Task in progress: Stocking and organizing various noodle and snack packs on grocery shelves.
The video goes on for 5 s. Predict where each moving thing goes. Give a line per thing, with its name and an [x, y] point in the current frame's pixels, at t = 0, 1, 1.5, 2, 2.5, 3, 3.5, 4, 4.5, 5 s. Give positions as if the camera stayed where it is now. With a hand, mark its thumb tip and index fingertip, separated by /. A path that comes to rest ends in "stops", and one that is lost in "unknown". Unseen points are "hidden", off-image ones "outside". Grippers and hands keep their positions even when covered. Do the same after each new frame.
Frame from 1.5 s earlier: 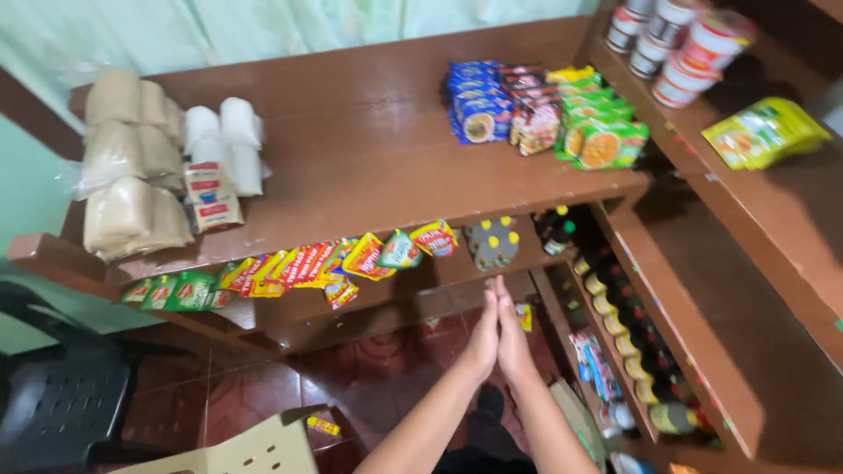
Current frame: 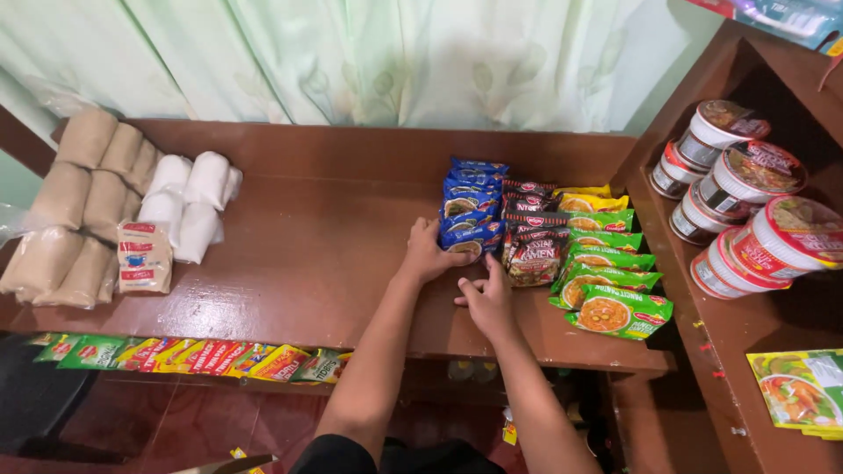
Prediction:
blue Lucky Me beef noodle pack: [472, 242] [473, 273] [474, 270] [493, 271] [474, 333] outside outside hidden hidden hidden
blue Lucky Me beef noodle pack: [469, 224] [423, 233] [419, 228] [410, 228] [401, 266] [466, 426] outside hidden hidden hidden
left hand: [470, 259]/[445, 225] [416, 241]/[425, 223] [416, 236]/[418, 218] [406, 237]/[414, 220] [383, 264]/[422, 249] [464, 377]/[518, 392] outside outside unknown
right hand: [464, 280]/[486, 254] [475, 277]/[477, 262] [482, 278]/[485, 262] [516, 279]/[510, 256] [555, 369]/[530, 309] outside outside unknown

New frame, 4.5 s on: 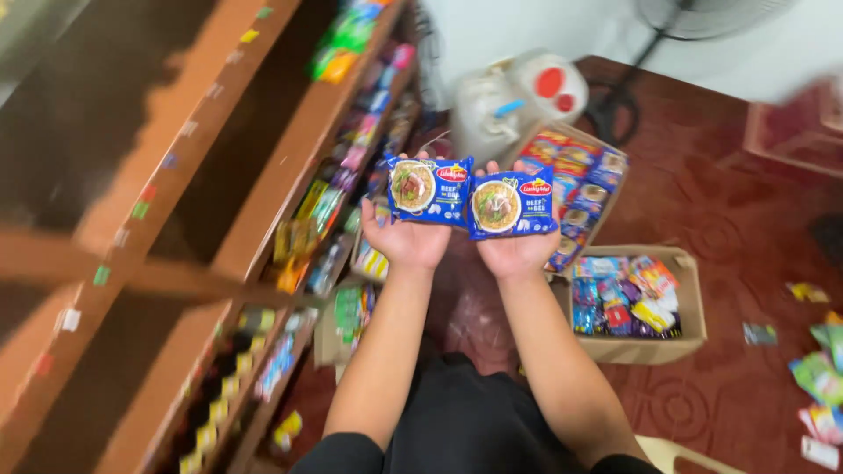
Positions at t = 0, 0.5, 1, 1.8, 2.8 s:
blue Lucky Me beef noodle pack: [512, 204] [588, 200] [615, 244] [697, 189] [709, 99]
blue Lucky Me beef noodle pack: [429, 190] [511, 150] [552, 174] [625, 129] [658, 39]
left hand: [362, 197]/[404, 155] [448, 130]/[506, 108] [498, 135]/[564, 133] [572, 94]/[635, 89] [617, 2]/[670, 7]
right hand: [554, 199]/[520, 167] [639, 216]/[618, 165] [662, 268]/[654, 217] [748, 211]/[744, 165] [746, 119]/[751, 82]

